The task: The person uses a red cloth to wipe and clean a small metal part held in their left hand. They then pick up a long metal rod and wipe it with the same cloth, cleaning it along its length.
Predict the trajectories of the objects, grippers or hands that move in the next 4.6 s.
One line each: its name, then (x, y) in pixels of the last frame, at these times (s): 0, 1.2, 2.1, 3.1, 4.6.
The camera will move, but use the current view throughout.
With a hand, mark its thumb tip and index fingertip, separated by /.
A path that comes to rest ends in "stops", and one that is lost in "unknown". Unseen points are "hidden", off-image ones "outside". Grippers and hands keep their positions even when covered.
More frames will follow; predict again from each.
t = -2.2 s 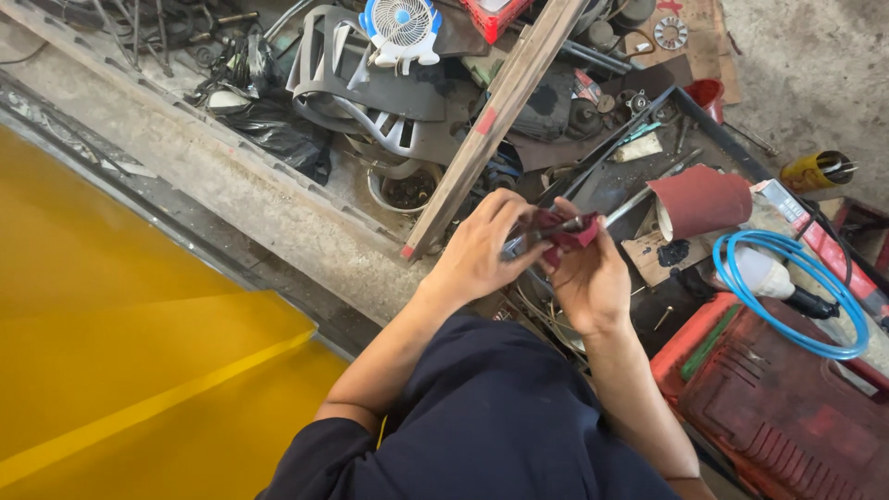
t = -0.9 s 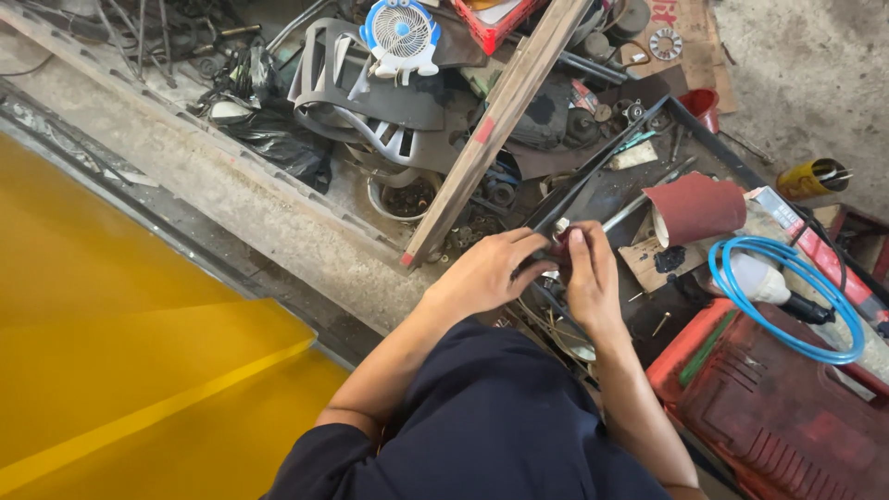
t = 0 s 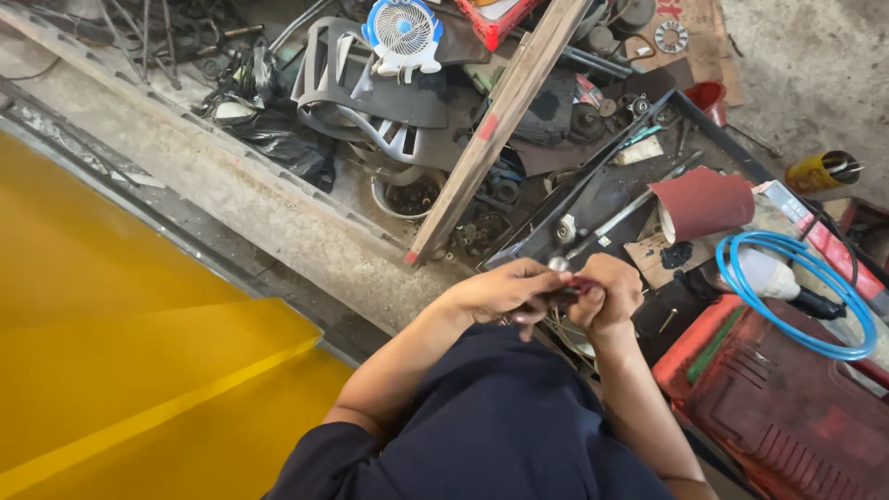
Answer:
dark red cloth: (578, 286) (568, 232) (585, 239) (572, 244) hidden
small metal pin: (553, 283) (509, 215) (561, 242) (553, 243) (552, 239)
left hand: (562, 276)/(562, 304) (536, 212)/(534, 186) (558, 254)/(559, 266) (563, 257)/(563, 246) (556, 248)/(553, 266)
right hand: (590, 278)/(586, 274) (589, 223)/(574, 226) (584, 240)/(578, 222) (575, 253)/(566, 222) (581, 249)/(572, 217)

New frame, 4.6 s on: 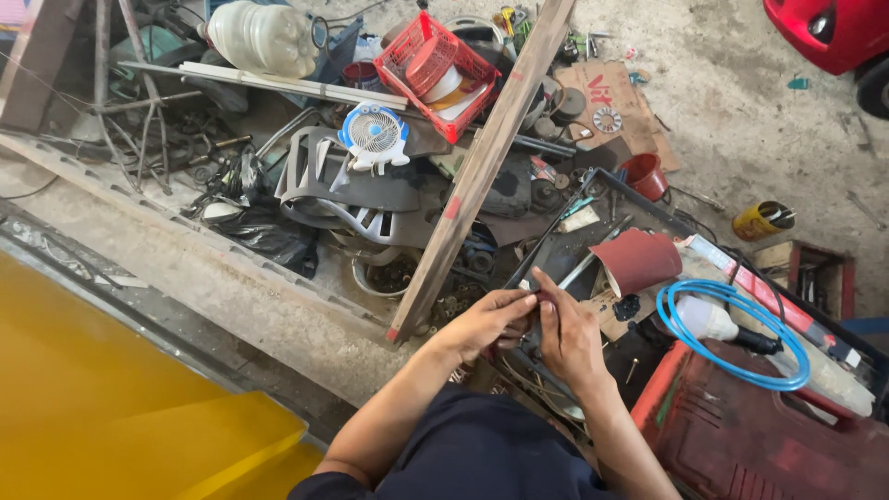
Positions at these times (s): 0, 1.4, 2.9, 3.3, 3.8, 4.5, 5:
dark red cloth: hidden (514, 265) (474, 280) (474, 276) (481, 260) (481, 268) (495, 261)
small metal pin: (525, 292) hidden (489, 275) (485, 278) (480, 283) (480, 286) (489, 283)
left hand: (529, 300)/(528, 317) (518, 276)/(532, 271) (458, 257)/(496, 268) (457, 260)/(493, 272) (464, 267)/(489, 255) (466, 267)/(493, 267) (470, 261)/(502, 258)
right hand: (547, 298)/(537, 271) (537, 300)/(523, 277) (485, 322)/(477, 297) (487, 309)/(481, 284) (497, 283)/(489, 262) (499, 295)/(486, 276) (508, 286)/(502, 268)

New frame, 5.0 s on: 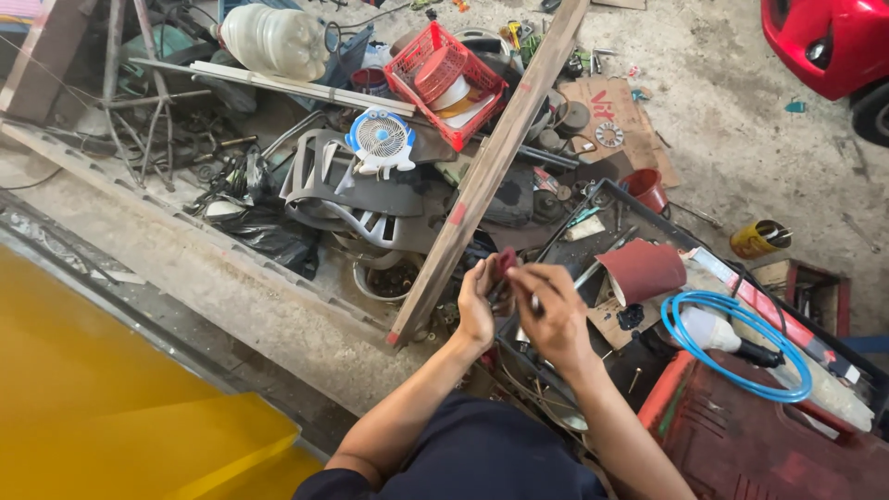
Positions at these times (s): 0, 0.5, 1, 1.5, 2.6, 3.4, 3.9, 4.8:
dark red cloth: (506, 261) (494, 277) (479, 274) (488, 270) (534, 259) (514, 271) (520, 264) (492, 285)
small metal pin: (496, 285) (504, 277) (494, 272) hidden (524, 287) (511, 297) (514, 293) (504, 267)
left hand: (478, 263)/(509, 260) (476, 259)/(511, 267) (462, 256)/(498, 267) (465, 259)/(489, 265) (522, 280)/(525, 261) (511, 320)/(521, 264) (514, 317)/(522, 267) (494, 301)/(502, 252)
right hand: (517, 287)/(513, 269) (505, 319)/(495, 293) (489, 317)/(481, 292) (501, 299)/(495, 276) (538, 281)/(543, 262) (534, 297)/(529, 281) (536, 290)/(533, 274) (509, 311)/(507, 292)

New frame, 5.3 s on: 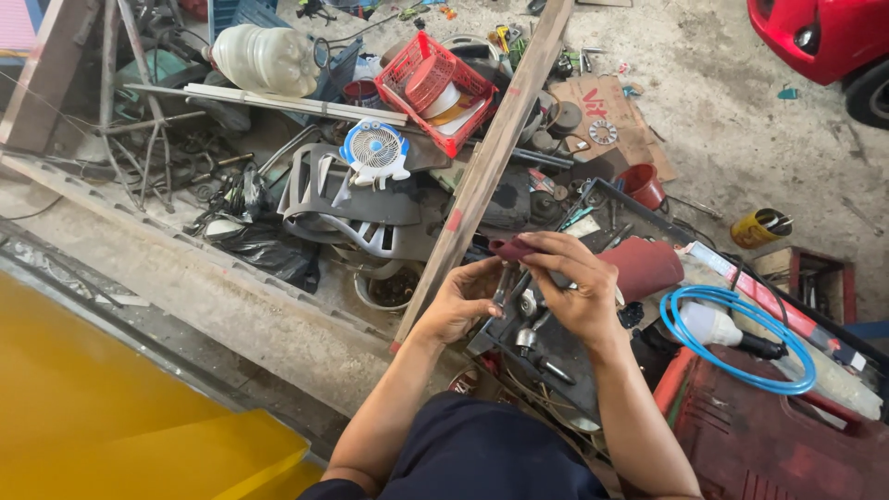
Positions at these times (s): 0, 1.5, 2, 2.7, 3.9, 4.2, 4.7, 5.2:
dark red cloth: (511, 250) (500, 302) (519, 275) (504, 298) (523, 279) (512, 284) (493, 321) (521, 282)
small metal pin: (503, 282) (513, 280) (512, 300) (504, 309) (512, 307) (508, 306) (510, 292) (513, 310)
left hand: (498, 313)/(507, 258) (502, 313)/(515, 261) (505, 319)/(519, 269) (503, 327)/(518, 270) (504, 333)/(520, 275) (502, 330)/(514, 276) (500, 329)/(516, 273) (505, 341)/(520, 285)
right hand: (528, 265)/(526, 254) (521, 322)/(512, 305) (538, 287)/(528, 273) (522, 310)/(517, 296) (538, 292)/(536, 283) (532, 298)/(526, 288) (513, 341)/(507, 327) (537, 300)/(533, 287)

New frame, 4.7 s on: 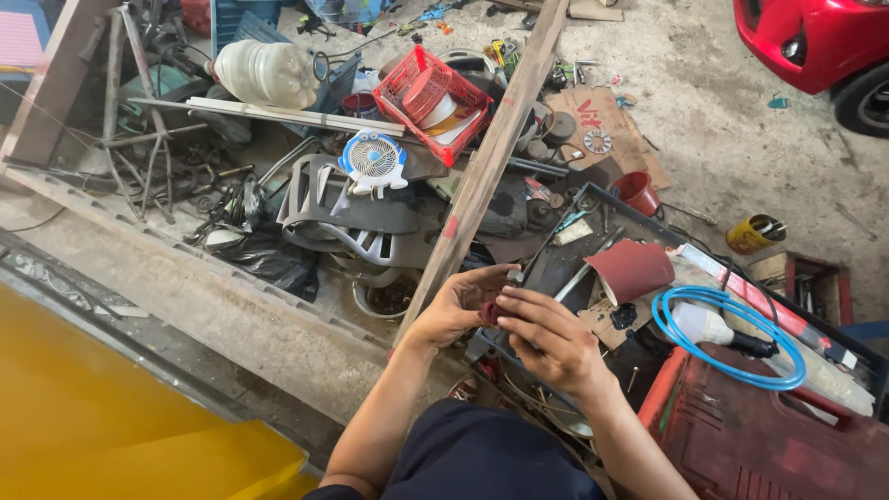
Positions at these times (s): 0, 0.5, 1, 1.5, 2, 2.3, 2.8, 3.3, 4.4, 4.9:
dark red cloth: (490, 312) (517, 274) (496, 300) (512, 295) (517, 281) (506, 288) (505, 305) (521, 278) (516, 281) (503, 292)
small metal pin: (507, 286) (511, 304) (510, 290) (515, 311) (519, 306) (512, 305) (524, 289) (516, 304) (512, 304) (522, 287)
right hand: (509, 332)/(503, 317) (533, 292)/(529, 278) (511, 319)/(509, 303) (525, 312)/(527, 297) (538, 295)/(531, 266) (535, 306)/(517, 278) (529, 325)/(518, 302) (548, 295)/(535, 270) (538, 308)/(531, 281) (526, 312)/(517, 287)

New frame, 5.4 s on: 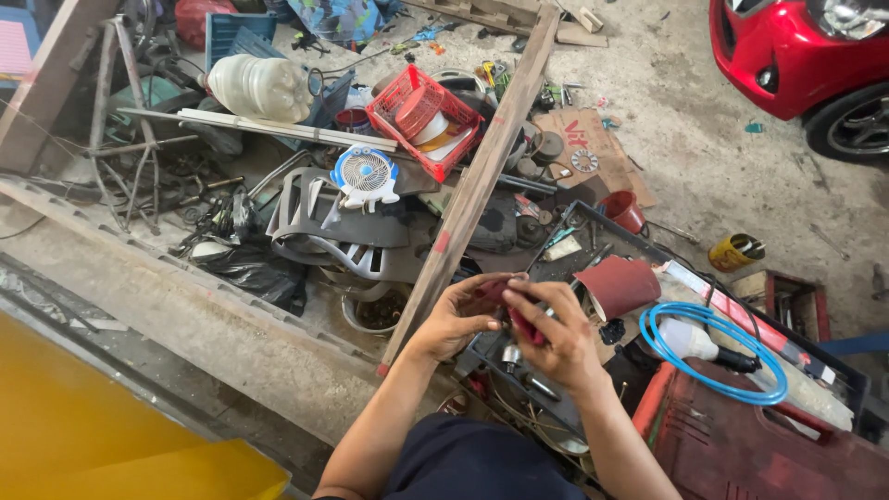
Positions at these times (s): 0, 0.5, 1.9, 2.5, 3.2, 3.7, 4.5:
dark red cloth: (500, 292) (504, 276) (504, 284) (491, 313) (501, 286) (495, 299) (511, 280)
small metal pin: (501, 311) (506, 302) (507, 312) (514, 296) (504, 312) (513, 291) (514, 315)
right hand: (513, 323)/(507, 292) (528, 299)/(520, 272) (525, 311)/(516, 284) (514, 330)/(502, 308) (521, 305)/(515, 285) (515, 316)/(511, 298) (532, 297)/(531, 280)

